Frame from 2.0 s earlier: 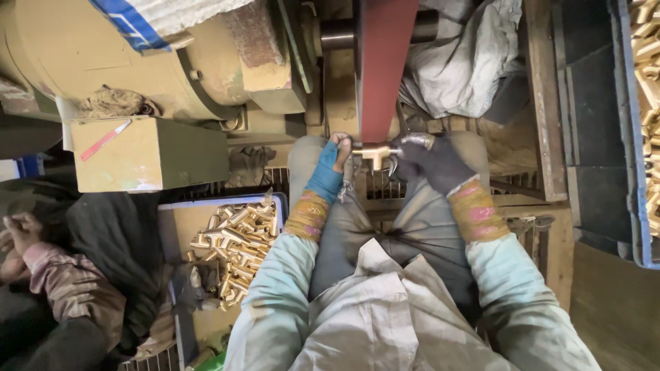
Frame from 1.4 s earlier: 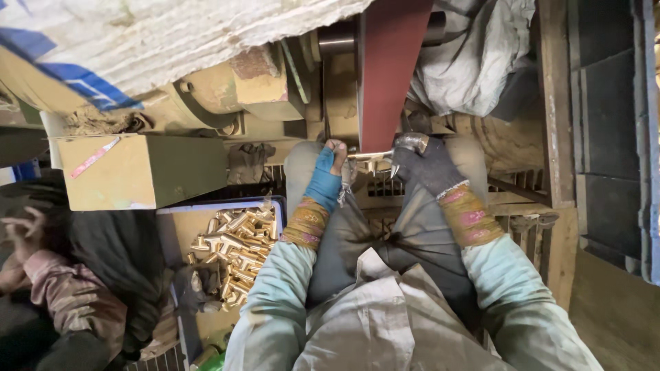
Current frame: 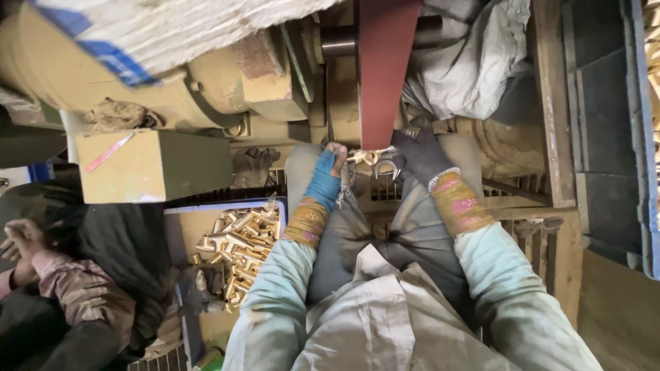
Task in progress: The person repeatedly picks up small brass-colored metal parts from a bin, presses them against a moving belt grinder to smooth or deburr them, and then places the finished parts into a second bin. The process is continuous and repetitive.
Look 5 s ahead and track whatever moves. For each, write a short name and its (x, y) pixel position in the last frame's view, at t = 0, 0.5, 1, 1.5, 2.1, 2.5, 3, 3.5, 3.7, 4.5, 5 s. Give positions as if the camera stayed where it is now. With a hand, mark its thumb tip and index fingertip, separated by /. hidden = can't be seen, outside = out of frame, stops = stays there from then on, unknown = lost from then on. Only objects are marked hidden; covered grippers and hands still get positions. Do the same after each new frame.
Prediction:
brass T-shaped fitting: (368, 157) (370, 184) (370, 159) (356, 146) (378, 218) (378, 221) (380, 211) (385, 153) (384, 154) (380, 155) (379, 159)
steel holding rod: (389, 151) (387, 212) (375, 175) (361, 165) (381, 261) (382, 263) (393, 245) (414, 153) (411, 152) (407, 154) (398, 155)
left hand: (345, 148)/(344, 154) (358, 165)/(354, 159) (362, 143)/(365, 143) (344, 129)/(353, 130) (360, 187)/(370, 181) (365, 191)/(375, 180) (370, 185)/(374, 175) (360, 146)/(362, 152) (359, 143)/(360, 148) (351, 145)/(353, 150) (350, 144)/(351, 149)
right hand: (392, 134)/(401, 133) (385, 235)/(381, 227) (366, 179)/(366, 187) (354, 172)/(353, 180) (363, 287)/(369, 243) (365, 286)/(374, 238) (384, 266)/(397, 227) (416, 161)/(410, 151) (415, 155)/(408, 148) (405, 158)/(400, 157) (406, 141)/(397, 149)

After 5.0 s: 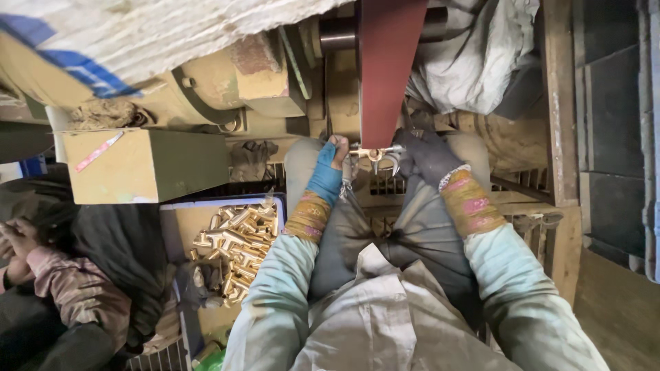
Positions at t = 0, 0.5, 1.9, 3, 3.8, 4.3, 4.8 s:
brass T-shaped fitting: (374, 155) (369, 153) (354, 198) hidden hidden hidden hidden
brass T-shaped fitting: hidden hidden hidden hidden hidden (497, 234) (437, 224)
steel holding rod: (394, 150) (399, 147) (381, 211) (505, 183) outside (532, 228) (490, 218)
left hand: (346, 139)/(347, 145) (340, 139)/(342, 146) (338, 182)/(335, 171) (272, 171)/(271, 178) (285, 172)/(273, 172) (462, 237)/(457, 207) (428, 210)/(426, 205)
right hand: (401, 136)/(393, 145) (393, 149)/(387, 142) (372, 228)/(373, 217) (475, 195)/(480, 174) outside (515, 241)/(523, 223) (477, 240)/(482, 216)

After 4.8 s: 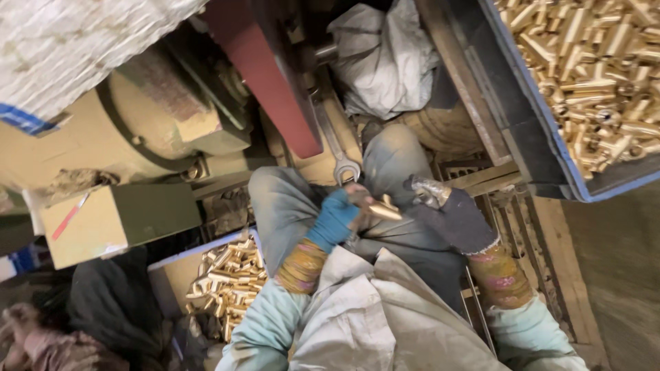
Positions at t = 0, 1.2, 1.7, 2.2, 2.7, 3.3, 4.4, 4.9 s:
brass T-shaped fitting: (384, 209) (327, 165) (326, 164) (327, 167) (320, 166) (319, 170) (318, 168) (325, 162)
steel holding rod: (421, 190) (349, 156) (343, 156) (346, 157) (344, 157) (334, 160) (333, 159) (348, 155)
left hand: (372, 199)/(369, 196) (306, 161)/(307, 166) (305, 159)/(305, 164) (304, 157)/(305, 163) (299, 161)/(302, 165) (297, 162)/(299, 168) (297, 163)/(298, 169) (304, 159)/(305, 161)
right hand: (416, 212)/(414, 190) (350, 158)/(346, 153) (352, 153)/(346, 156) (351, 143)/(351, 155) (344, 161)/(338, 156) (335, 146)/(336, 156) (333, 146)/(337, 154) (346, 160)/(342, 152)

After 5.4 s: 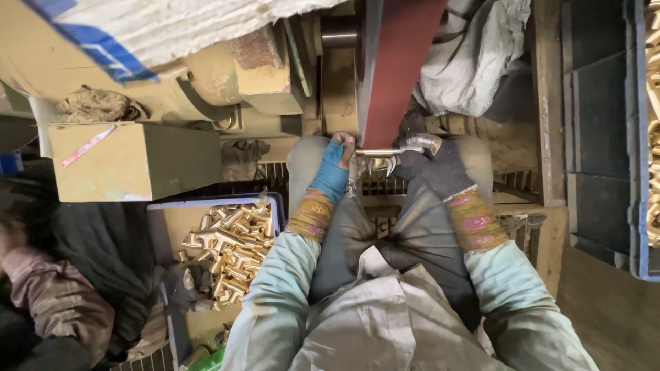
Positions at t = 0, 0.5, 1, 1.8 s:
steel holding rod: (401, 151) (400, 153) (391, 151) (433, 208)
left hand: (352, 139)/(352, 144) (355, 132)/(355, 141) (345, 139)/(345, 141) (221, 228)/(212, 225)
right hand: (406, 156)/(404, 151) (408, 145)/(402, 151) (398, 147)/(397, 151) (418, 222)/(416, 206)

